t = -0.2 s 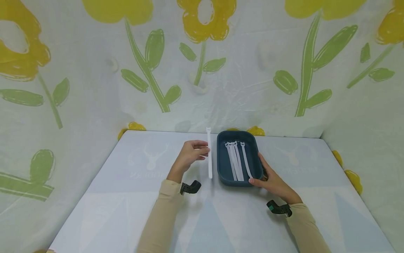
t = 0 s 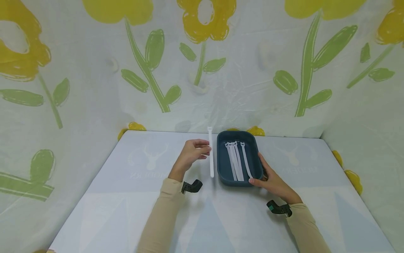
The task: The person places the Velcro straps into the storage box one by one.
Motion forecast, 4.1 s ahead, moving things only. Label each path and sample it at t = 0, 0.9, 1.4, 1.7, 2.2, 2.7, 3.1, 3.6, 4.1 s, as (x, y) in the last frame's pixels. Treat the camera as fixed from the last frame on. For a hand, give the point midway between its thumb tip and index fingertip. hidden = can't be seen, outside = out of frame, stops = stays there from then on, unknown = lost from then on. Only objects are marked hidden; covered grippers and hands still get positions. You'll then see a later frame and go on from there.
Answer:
white Velcro strap: (211, 153) (221, 150) (224, 152) (225, 153) (226, 155) (227, 156) (229, 160) (229, 162) (229, 163)
left hand: (209, 146) (219, 145) (222, 147) stops

